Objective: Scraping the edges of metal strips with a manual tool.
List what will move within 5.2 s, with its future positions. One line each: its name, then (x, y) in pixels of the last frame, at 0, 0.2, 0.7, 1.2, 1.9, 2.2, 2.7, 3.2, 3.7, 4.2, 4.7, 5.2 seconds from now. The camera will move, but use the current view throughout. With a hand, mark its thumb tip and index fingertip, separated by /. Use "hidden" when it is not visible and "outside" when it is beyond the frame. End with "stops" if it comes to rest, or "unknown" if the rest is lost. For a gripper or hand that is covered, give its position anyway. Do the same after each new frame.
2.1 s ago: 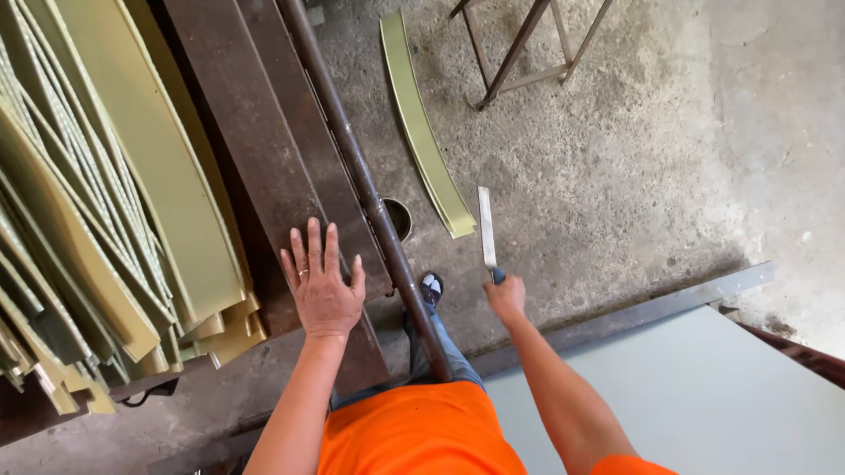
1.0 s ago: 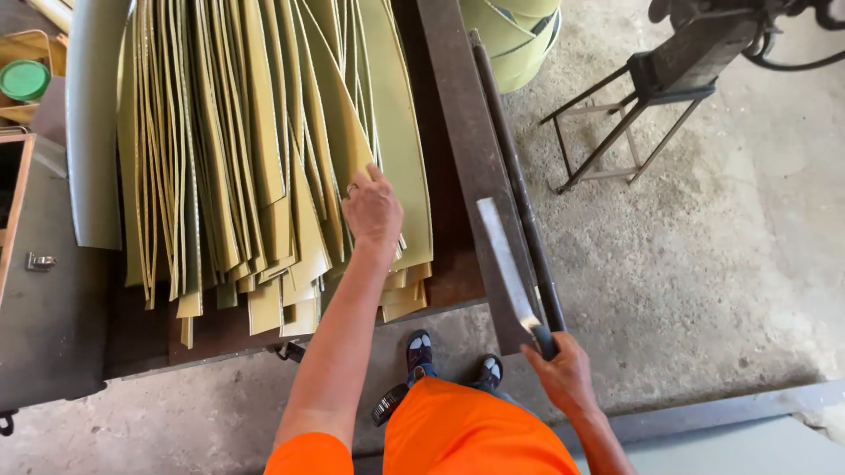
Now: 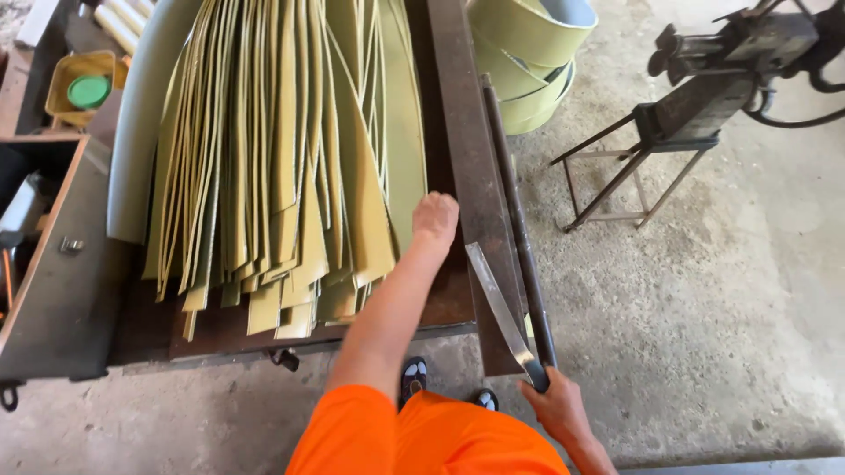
bent flat steel tool with dark blue handle: (506, 319) (515, 347) (550, 359) (540, 344) (537, 332) (532, 329) (498, 334) (504, 344) (548, 344) (519, 382) (491, 349) (529, 318)
curved metal strip, grey on one side and olive on the other: (404, 132) (409, 119) (390, 124) (438, 128) (461, 163) (458, 147) (445, 168) (453, 191) (457, 185) (460, 185) (459, 181) (454, 177)
left hand: (442, 209)/(442, 208) (420, 221)/(407, 209) (399, 214)/(392, 196) (436, 215)/(443, 202) (414, 255)/(399, 243) (430, 255)/(392, 255) (438, 246)/(392, 249) (441, 241)/(402, 242) stops
right hand: (520, 383)/(537, 389) (523, 412)/(541, 413) (541, 420)/(556, 435) (539, 406)/(554, 420) (539, 400)/(556, 414) (546, 396)/(548, 396) (518, 362)/(513, 379) (528, 370)/(525, 390) (565, 376)/(556, 400) (540, 414)/(538, 436) (507, 377)/(515, 401) (537, 333)/(537, 361)

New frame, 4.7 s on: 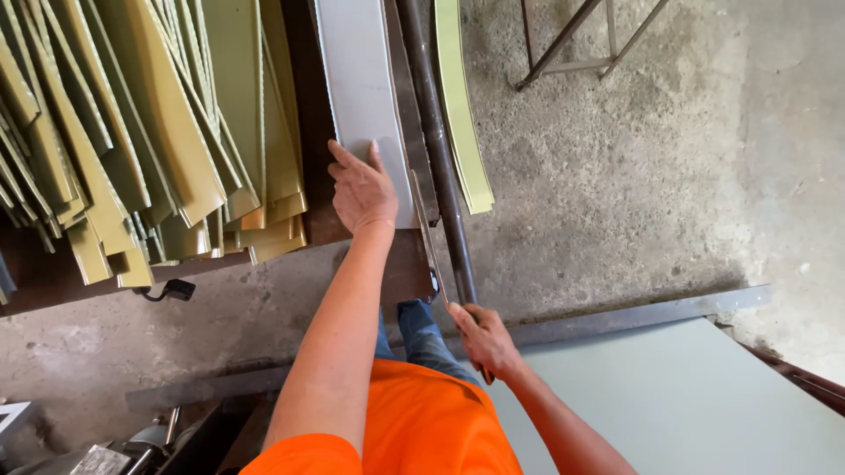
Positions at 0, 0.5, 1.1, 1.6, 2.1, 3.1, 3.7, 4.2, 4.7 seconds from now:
bent flat steel tool with dark blue handle: (440, 274) (484, 244) (458, 268) (447, 285) (491, 258) (434, 207) (418, 197) (515, 156) (416, 172)
curved metal strip, grey on one side and olive on the other: (358, 73) (354, 72) (349, 68) (354, 73) (362, 56) (343, 2) (348, 9) (347, 39) (351, 35)
left hand: (373, 143)/(327, 140) (372, 145)/(327, 142) (374, 144)/(329, 143) (372, 144)/(328, 142) (379, 145)/(336, 119) (394, 120)/(376, 81) (390, 121)/(375, 85) (375, 96)/(365, 63) (378, 106)/(369, 70)
right hand: (454, 308)/(461, 330) (491, 265)/(488, 294) (466, 289)/(470, 309) (458, 314)/(463, 325) (496, 286)/(500, 308) (446, 243)/(449, 267) (427, 228)/(431, 253) (511, 192)/(495, 218) (421, 206)/(425, 231)

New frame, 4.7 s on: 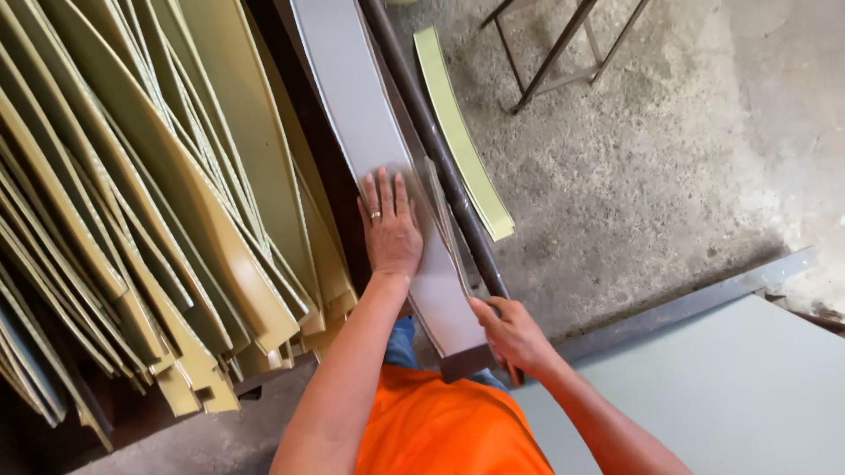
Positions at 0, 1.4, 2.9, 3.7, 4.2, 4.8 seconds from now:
bent flat steel tool with dark blue handle: (461, 270) (597, 359) (533, 370) (526, 333) (492, 332) (496, 312)
curved metal strip, grey on one side and olive on the other: (374, 152) (405, 209) (401, 210) (404, 219) (401, 219) (397, 218)
left hand: (409, 208)/(396, 178) (448, 267)/(441, 233) (446, 266)/(437, 233) (431, 244)/(423, 215) (414, 218)/(402, 189) (413, 220)/(400, 189)
right hand: (474, 304)/(481, 324) (592, 407)/(596, 425) (545, 390)/(550, 415) (548, 389)/(556, 388) (517, 365)/(518, 390) (508, 329)/(511, 359)

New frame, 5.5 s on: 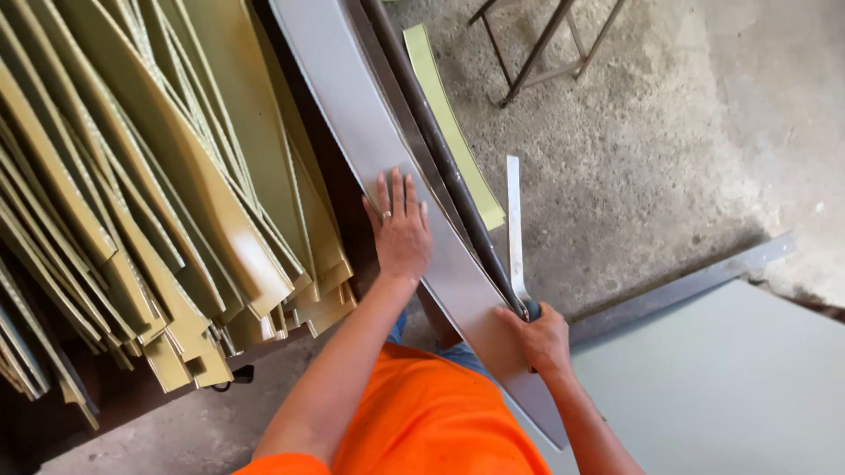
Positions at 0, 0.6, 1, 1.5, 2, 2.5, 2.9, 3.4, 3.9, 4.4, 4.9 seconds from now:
bent flat steel tool with dark blue handle: (516, 253) (574, 315) (549, 315) (489, 315) (524, 289) (558, 251) (526, 263) (465, 254) (554, 195) (491, 226) (476, 213)
curved metal strip, grey on one side and olive on the other: (403, 218) (427, 278) (425, 270) (438, 278) (439, 282) (433, 277) (433, 273) (440, 273) (449, 271) stops
left hand: (424, 210)/(408, 180) (430, 224)/(424, 192) (430, 224)/(422, 193) (429, 223)/(422, 192) (426, 224)/(411, 192) (399, 168)/(388, 139) (404, 173)/(391, 143) (407, 176)/(394, 148) (395, 134)/(384, 105) stops
right hand: (499, 312)/(525, 324) (576, 373)/(576, 397) (564, 344)/(561, 375) (508, 355)/(515, 361) (536, 304)/(536, 340) (567, 293)/(561, 324) (533, 277)/(535, 311) (478, 286)/(487, 308) (563, 222)/(559, 255) (495, 233)/(502, 265) (485, 230)/(499, 260)

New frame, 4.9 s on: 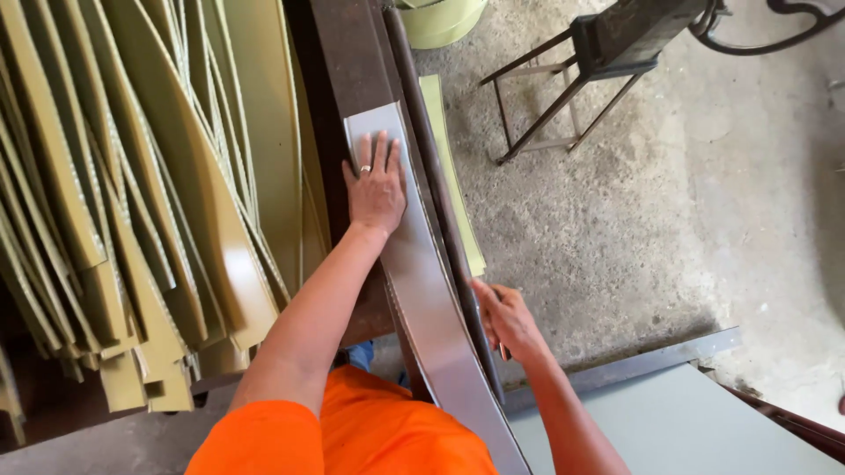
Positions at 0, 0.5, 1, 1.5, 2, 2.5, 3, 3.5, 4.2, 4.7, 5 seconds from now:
bent flat steel tool with dark blue handle: (470, 264) (447, 251) (480, 223) (445, 214) (490, 197) (526, 338) (470, 220) (451, 356) (475, 361) (492, 383) (480, 383)
curved metal strip, grey on one side and olive on the other: (432, 314) (433, 315) (430, 309) (435, 304) (436, 313) (443, 337) (398, 272) (375, 232) (355, 228) (362, 226) (362, 231)
left hand: (400, 170)/(393, 140) (398, 162)/(388, 132) (398, 161)/(388, 130) (401, 161)/(389, 130) (401, 160)/(391, 129) (416, 153)/(406, 123) (442, 388)/(438, 375) (407, 297)/(392, 303) (386, 274)/(368, 284) stops
right hand: (476, 282)/(487, 314) (458, 281)/(467, 309) (491, 238)/(493, 272) (459, 238)/(472, 269) (487, 234)/(482, 269) (507, 388)/(528, 401) (448, 253)/(454, 266) (456, 414)/(466, 416) (481, 427)/(481, 439) (505, 441)/(501, 454) (494, 446)/(490, 455)

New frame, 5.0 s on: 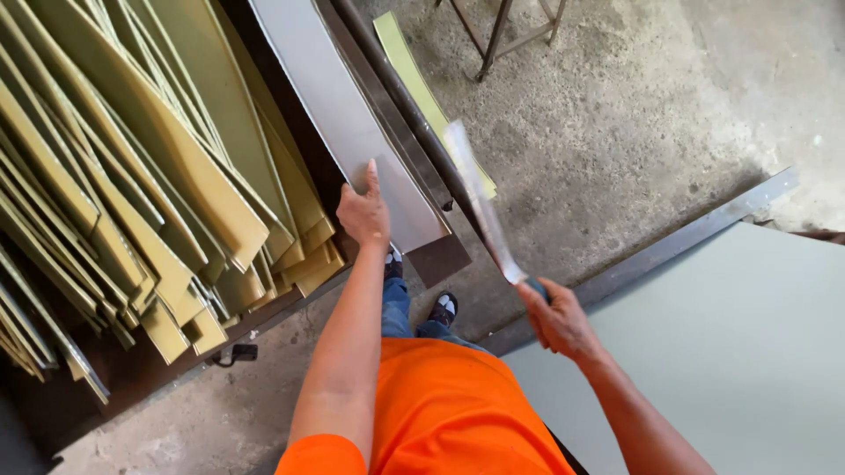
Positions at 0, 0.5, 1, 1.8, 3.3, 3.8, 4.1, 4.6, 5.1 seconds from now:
bent flat steel tool with dark blue handle: (494, 237) (490, 243) (480, 187) (476, 241) (267, 193) (183, 238) (168, 246) (291, 143) (427, 204)
curved metal strip, grey on one side and olive on the other: (333, 99) (345, 93) (347, 94) (348, 95) (293, 19) stops
straight flat steel bar tool: hidden hidden hidden hidden outside outside outside outside (182, 241)
left hand: (377, 161)/(365, 189) (377, 157)/(364, 186) (373, 158)/(363, 187) (380, 159)/(371, 187) outside outside outside (45, 371)/(42, 382) (216, 307)/(215, 310)
right hand: (522, 289)/(522, 303) (515, 291)/(526, 311) (503, 243)/(503, 264) (499, 297)/(521, 306) (314, 241)/(335, 248) (230, 266)/(252, 260) (213, 279)/(234, 277) (319, 254)/(336, 258) (430, 263)/(438, 262)

